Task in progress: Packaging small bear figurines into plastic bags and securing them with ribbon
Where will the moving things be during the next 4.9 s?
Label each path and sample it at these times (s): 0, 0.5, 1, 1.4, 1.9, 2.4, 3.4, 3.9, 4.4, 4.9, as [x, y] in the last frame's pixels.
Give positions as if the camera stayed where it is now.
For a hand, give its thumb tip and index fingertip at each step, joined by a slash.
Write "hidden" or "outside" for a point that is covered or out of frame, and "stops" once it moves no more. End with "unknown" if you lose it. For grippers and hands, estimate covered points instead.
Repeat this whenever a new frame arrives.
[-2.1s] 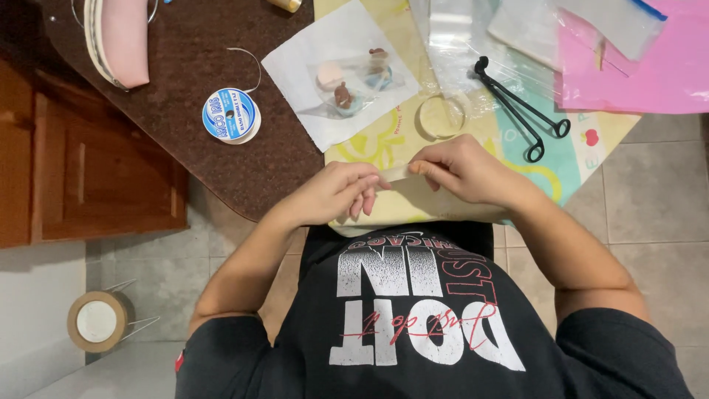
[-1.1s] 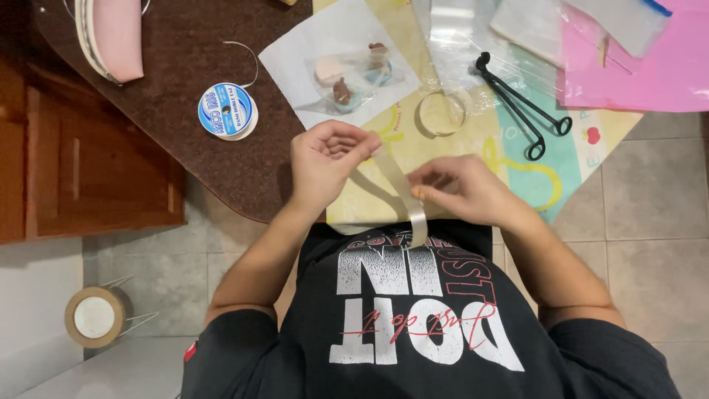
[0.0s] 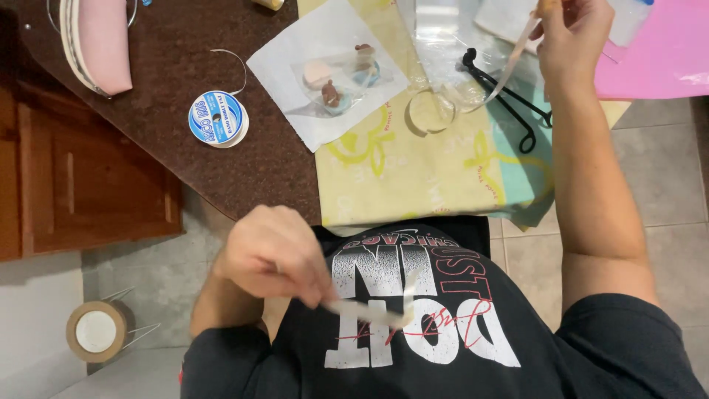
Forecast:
cream satin ribbon strip: [371, 313] [378, 159] [385, 164] [354, 103] [330, 63] [338, 68] [349, 66] [349, 70] [346, 73] [345, 92]
cream satin ribbon strip: [507, 69] [478, 76] stops
bear figurine in clear plastic bag: [332, 99] [332, 99] [332, 99] [332, 99] [332, 99] [332, 99] [352, 109] stops
left hand: [324, 288]/[325, 291] [366, 158]/[357, 145] [366, 185]/[358, 146] [302, 110]/[309, 110] [286, 75]/[286, 72] [316, 88]/[311, 87] [336, 99]/[324, 123] [332, 94]/[344, 124] [343, 102]/[349, 127] [359, 112]/[359, 136]
right hand: outside/[534, 11] [394, 167]/[393, 154] [401, 160]/[398, 156] [409, 96]/[404, 98] [387, 71]/[376, 58] [364, 77]/[367, 79] [377, 91]/[390, 98] [370, 102]/[381, 115] [376, 108]/[377, 116] [361, 112]/[368, 120]

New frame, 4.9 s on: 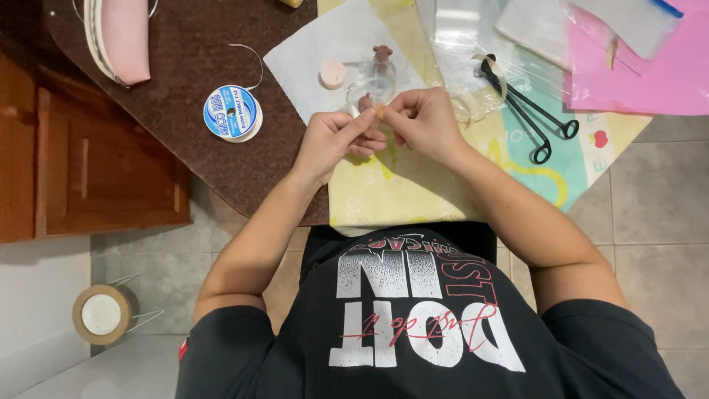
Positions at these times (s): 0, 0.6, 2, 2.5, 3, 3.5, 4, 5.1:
cream satin ribbon strip: [361, 91] [360, 92] [371, 112] [372, 108] [374, 108] [372, 109] [370, 116] [365, 107]
left hand: [374, 112]/[373, 136] [376, 119]/[375, 130] [372, 139]/[363, 110] [367, 115]/[376, 107] [365, 110]/[376, 104] [360, 113]/[372, 102] [371, 118]/[362, 118] [359, 115]/[357, 84]
right hand: [376, 112]/[382, 120] [380, 115]/[384, 119] [382, 115]/[378, 118] [378, 113]/[377, 113] [381, 111]/[379, 110] [382, 109]/[380, 111] [376, 106]/[376, 111] [370, 103]/[371, 96]

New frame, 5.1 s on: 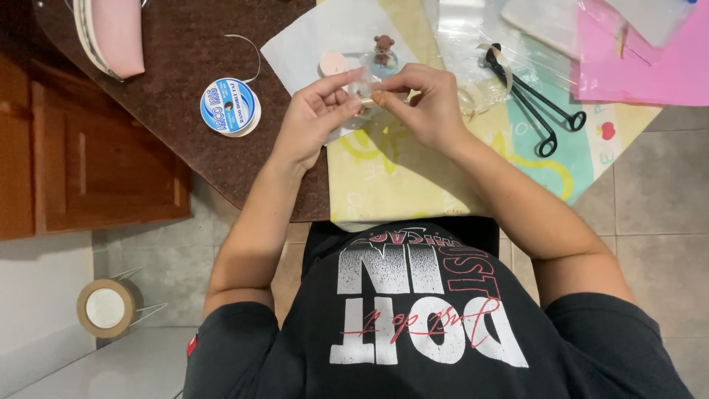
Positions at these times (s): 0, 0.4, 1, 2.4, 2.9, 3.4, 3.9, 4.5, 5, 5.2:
cream satin ribbon strip: [367, 100] [366, 95] [364, 86] [358, 86] [359, 84] [368, 79] [359, 86] [360, 87] [360, 89] [356, 95]
left hand: [360, 108]/[359, 75] [351, 99]/[348, 83] [354, 88]/[356, 73] [298, 88]/[304, 94] [318, 94]/[327, 76] [359, 83]/[357, 57] [327, 104]/[346, 100] [354, 102]/[344, 99] [341, 91]/[340, 59] [327, 101]/[340, 79]
right hand: [372, 95]/[373, 87] [379, 94]/[378, 79] [374, 90]/[376, 81] [413, 69]/[413, 72] [407, 68]/[407, 68] [378, 67]/[388, 74] [374, 83]/[367, 78] [374, 76]/[379, 79] [384, 70]/[382, 73] [399, 79]/[387, 50]

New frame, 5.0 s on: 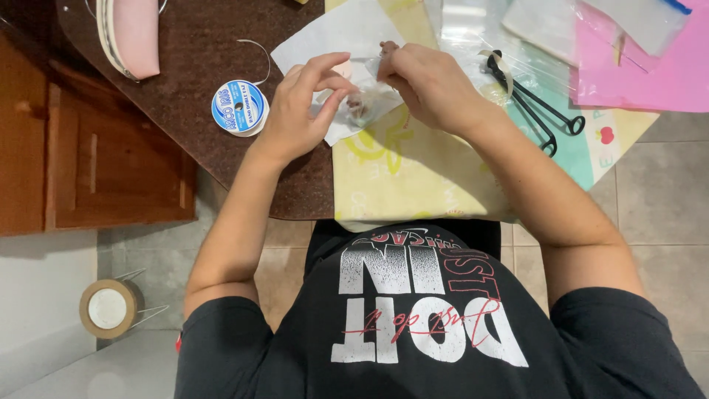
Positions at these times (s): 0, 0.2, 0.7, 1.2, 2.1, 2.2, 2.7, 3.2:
left hand: [347, 93]/[347, 62] [333, 102]/[346, 81] [369, 109]/[362, 86] [361, 90]/[358, 86] [351, 98]/[351, 100] [349, 96]/[348, 99] [347, 100]/[341, 96] [337, 96]/[330, 106]
right hand: [389, 74]/[387, 76] [403, 83]/[392, 55] [390, 103]/[394, 94] [391, 92]/[395, 92] [386, 96]/[390, 94] [387, 96]/[391, 94] [389, 100]/[396, 88] [400, 94]/[408, 97]

